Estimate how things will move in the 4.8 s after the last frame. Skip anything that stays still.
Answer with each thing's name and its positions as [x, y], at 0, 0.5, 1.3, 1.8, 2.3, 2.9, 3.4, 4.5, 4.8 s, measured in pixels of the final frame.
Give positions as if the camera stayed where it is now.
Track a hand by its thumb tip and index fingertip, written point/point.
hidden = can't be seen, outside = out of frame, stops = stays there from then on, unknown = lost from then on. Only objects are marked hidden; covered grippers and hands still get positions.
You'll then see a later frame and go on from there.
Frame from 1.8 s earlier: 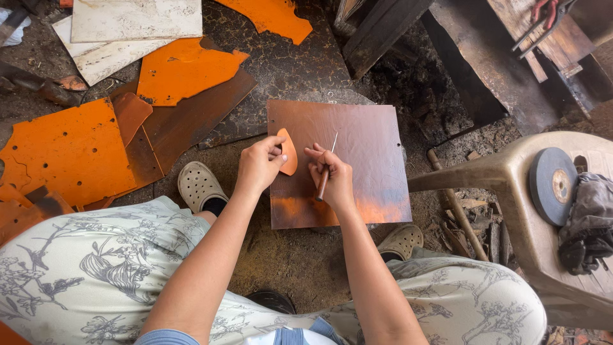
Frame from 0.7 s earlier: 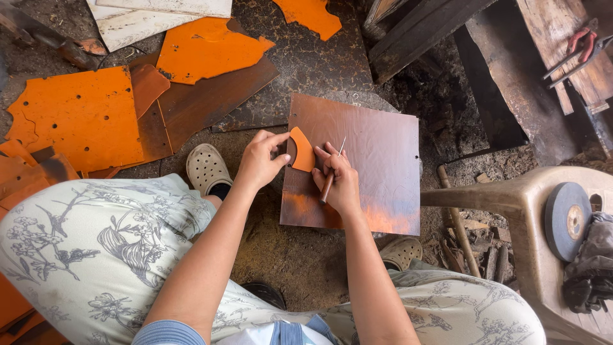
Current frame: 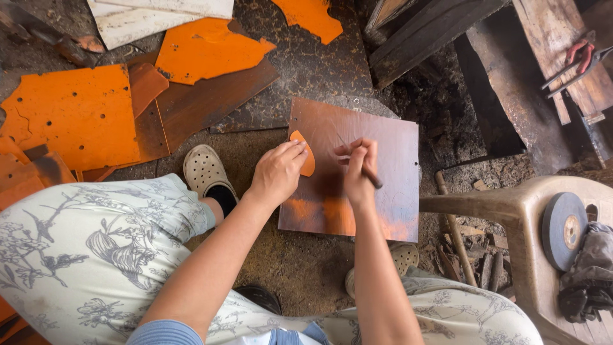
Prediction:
scriber with dark wooden handle: [358, 168] [334, 128] [336, 134] [342, 189] [331, 207] [318, 195] [355, 189] [316, 123] [315, 120]
left hand: [297, 160]/[304, 150] [298, 167]/[303, 155] [293, 165]/[302, 153] [296, 164]/[303, 154] [293, 170]/[295, 163] [297, 166]/[297, 160] [292, 169]/[296, 165] [322, 175]/[319, 164] [324, 172]/[323, 159]
right hand: [362, 146]/[353, 146] [318, 112]/[322, 129] [321, 127]/[330, 139] [336, 172]/[342, 190] [327, 185]/[328, 205] [305, 172]/[307, 191] [342, 171]/[344, 186] [298, 129]/[310, 127] [298, 128]/[311, 128]

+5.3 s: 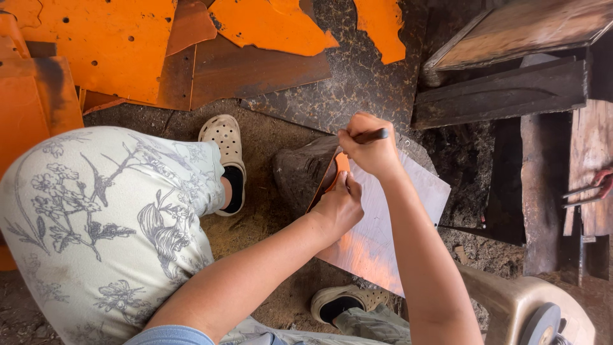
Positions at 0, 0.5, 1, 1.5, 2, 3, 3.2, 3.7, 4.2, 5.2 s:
scriber with dark wooden handle: [362, 139] [375, 141] [378, 138] [379, 133] [388, 145] [388, 242] [374, 219] [366, 198] [361, 199] [364, 219]
left hand: [339, 204]/[346, 188] [342, 201]/[349, 184] [340, 202]/[348, 185] [341, 200]/[347, 186] [338, 200]/[342, 189] [335, 204]/[360, 170] [336, 207]/[377, 163] [342, 205]/[371, 153] [336, 204]/[350, 182] [347, 188]/[351, 186]
right hand: [341, 130]/[359, 138] [353, 134]/[367, 144] [355, 133]/[372, 142] [354, 128]/[371, 138] [369, 133]/[381, 144] [398, 224]/[384, 232] [376, 200]/[368, 208] [364, 175]/[366, 196] [359, 189]/[362, 201] [365, 198]/[362, 216]

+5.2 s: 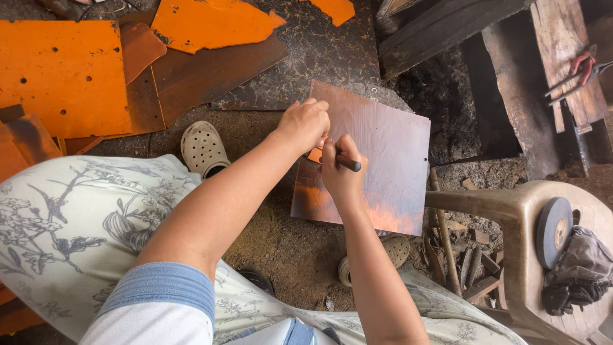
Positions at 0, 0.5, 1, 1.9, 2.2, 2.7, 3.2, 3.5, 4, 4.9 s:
small curved orange template: [315, 152] [315, 152] [315, 152] [311, 131] [307, 139] [365, 123] [358, 118] [346, 134] [342, 130] [332, 135]
scriber with dark wooden handle: [336, 158] [330, 169] [338, 177] [476, 206] [486, 211] [487, 213] [471, 205] [459, 202] [449, 199] [447, 193]
left hand: [319, 142]/[321, 138] [321, 139]/[320, 134] [320, 138]/[319, 134] [312, 137]/[302, 102] [306, 141]/[292, 113] [372, 131]/[368, 130] [363, 134]/[360, 133] [342, 162]/[344, 160] [347, 159]/[359, 128] [335, 130]/[337, 107]
right hand: [329, 139]/[333, 156] [324, 150]/[330, 168] [336, 162]/[340, 178] [499, 201]/[474, 188] [512, 206]/[484, 192] [508, 207]/[483, 196] [491, 198]/[467, 190] [478, 191]/[453, 184] [467, 186]/[442, 180] [471, 193]/[448, 181]

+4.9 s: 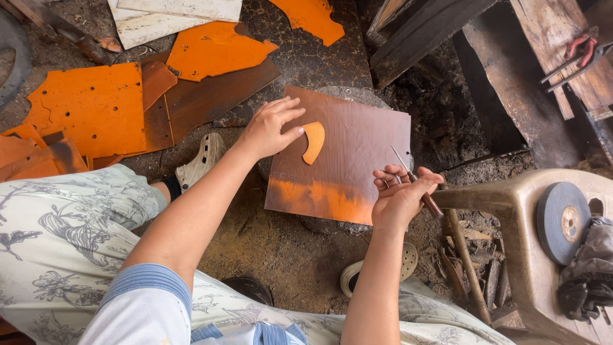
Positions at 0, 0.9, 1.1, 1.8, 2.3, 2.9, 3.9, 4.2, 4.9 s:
scriber with dark wooden handle: [417, 183] [407, 176] [380, 129] [322, 101] [323, 98] [343, 110] [347, 146] [335, 175] [327, 178]
left hand: [303, 132]/[304, 110] [290, 121]/[289, 104] [309, 148]/[314, 134] [301, 147]/[307, 135] [300, 147]/[307, 136] [303, 150]/[308, 135] [307, 155]/[308, 141] [309, 158]/[310, 144] [309, 156]/[307, 146]
right hand: [439, 180]/[418, 171] [428, 161]/[405, 165] [384, 108]/[373, 123] [309, 88]/[313, 106] [309, 89]/[318, 104] [332, 97]/[338, 112] [341, 130]/[344, 147] [333, 158]/[334, 178] [324, 157]/[324, 177]

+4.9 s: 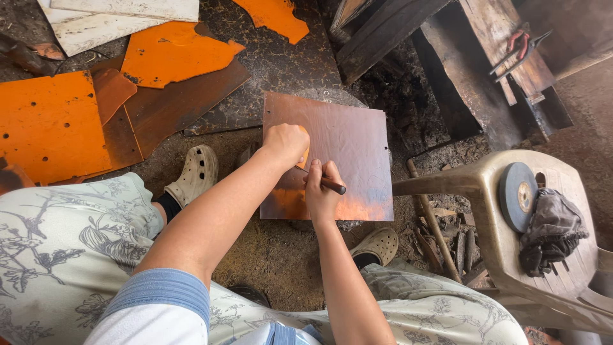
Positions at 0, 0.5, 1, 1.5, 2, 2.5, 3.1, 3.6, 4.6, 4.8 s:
scriber with dark wooden handle: [320, 180] [317, 171] [347, 168] [381, 139] [376, 139] [322, 143] [313, 145] [318, 140] [322, 158] [319, 165]
left hand: [297, 160]/[294, 150] [295, 159]/[292, 148] [292, 151]/[294, 148] [324, 188]/[326, 186] [308, 157]/[305, 123] [301, 166]/[297, 111] [304, 165]/[295, 112] [303, 166]/[302, 130] [305, 144]/[306, 141] [306, 144]/[306, 141]
right hand: [315, 161]/[317, 179] [311, 153]/[316, 171] [339, 150]/[340, 165] [386, 118]/[380, 134] [383, 120]/[375, 136] [314, 128]/[315, 140] [300, 128]/[308, 142] [307, 125]/[320, 137] [313, 142]/[322, 158] [311, 147]/[320, 163]

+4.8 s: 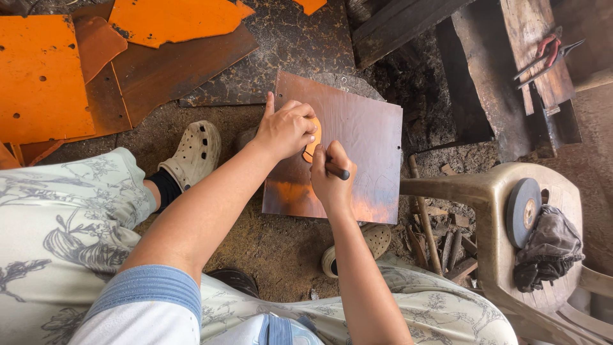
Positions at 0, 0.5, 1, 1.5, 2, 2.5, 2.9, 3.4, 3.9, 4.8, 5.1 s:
small curved orange template: [313, 139] [313, 139] [324, 124] [349, 141] [378, 161] [371, 158] [384, 170] [384, 170] [380, 161] [370, 149] [367, 145]
scriber with dark wooden handle: [326, 166] [335, 177] [456, 202] [507, 214] [513, 224] [507, 222] [515, 231] [502, 211] [438, 192] [423, 176] [417, 156]
rusty square metal sheet with orange stripe: [334, 148] [334, 148] [334, 148] [334, 148] [334, 148] [334, 148] [334, 148] [352, 147] [340, 152] stops
left hand: [312, 139]/[312, 135] [311, 138]/[311, 134] [320, 137]/[308, 96] [355, 126]/[351, 123] [336, 151]/[346, 124] [337, 163]/[345, 133] [282, 144]/[258, 122] [293, 183]/[282, 146] [328, 149]/[346, 117] [326, 152]/[337, 115] [327, 142]/[335, 112]
right hand: [319, 145]/[326, 164] [330, 154]/[330, 170] [476, 188]/[456, 190] [532, 205]/[505, 201] [542, 214]/[515, 208] [535, 213]/[507, 208] [551, 238]/[521, 218] [529, 199]/[503, 205] [450, 178]/[436, 177] [436, 170]/[423, 170] [442, 154]/[417, 158]

